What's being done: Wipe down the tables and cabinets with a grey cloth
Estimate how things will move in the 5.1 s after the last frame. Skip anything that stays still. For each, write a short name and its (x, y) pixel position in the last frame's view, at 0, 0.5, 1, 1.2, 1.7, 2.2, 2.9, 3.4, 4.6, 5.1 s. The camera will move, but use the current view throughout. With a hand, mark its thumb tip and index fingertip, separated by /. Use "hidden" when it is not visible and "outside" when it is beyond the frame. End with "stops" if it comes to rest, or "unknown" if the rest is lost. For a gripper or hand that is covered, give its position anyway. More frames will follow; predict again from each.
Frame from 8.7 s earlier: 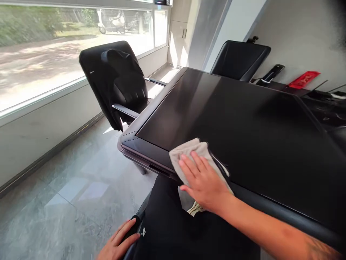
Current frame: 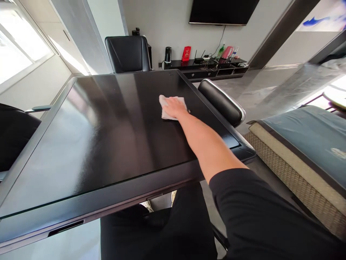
grey cloth with black trim: (173, 108) (191, 117) (137, 151) (136, 152) (140, 150) (136, 150) (135, 150) (136, 150) (101, 134) (125, 128)
right hand: (164, 106)/(165, 100) (179, 116)/(180, 110) (151, 144)/(148, 133) (239, 131)/(231, 129) (243, 131)/(234, 136) (239, 132)/(237, 137) (178, 135)/(173, 124) (136, 128)/(133, 132) (107, 78)/(99, 53) (109, 43)/(119, 47)

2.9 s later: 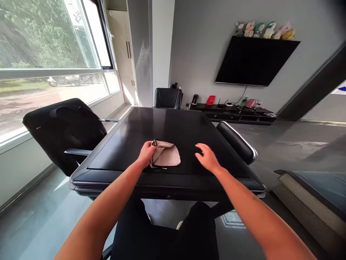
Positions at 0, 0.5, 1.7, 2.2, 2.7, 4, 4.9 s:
grey cloth with black trim: (165, 155) (166, 154) (162, 135) (174, 135) (171, 141) (177, 139) (176, 140)
left hand: (157, 146)/(156, 144) (158, 147)/(159, 145) (150, 135)/(160, 130) (154, 128)/(154, 124) (162, 124)/(154, 120) (164, 130)/(168, 125) (168, 127)/(163, 124)
right hand: (196, 153)/(194, 145) (169, 141)/(166, 144) (173, 115)/(174, 108) (180, 107)/(184, 110) (178, 109)/(187, 110) (180, 106)/(189, 109) (183, 107)/(191, 111)

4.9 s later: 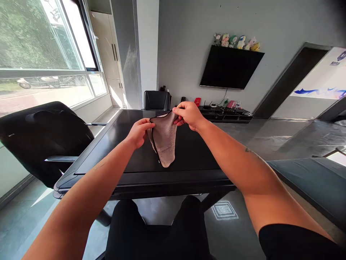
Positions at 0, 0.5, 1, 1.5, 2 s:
grey cloth with black trim: (164, 139) (165, 132) (157, 135) (158, 149) (160, 156)
left hand: (157, 126)/(152, 125) (155, 119)/(150, 114) (134, 107)/(131, 103) (146, 131)/(150, 126) (153, 168)/(156, 165)
right hand: (168, 108)/(176, 112) (176, 114)/(179, 111) (176, 108)/(179, 106) (165, 128)/(164, 127) (175, 164)/(171, 160)

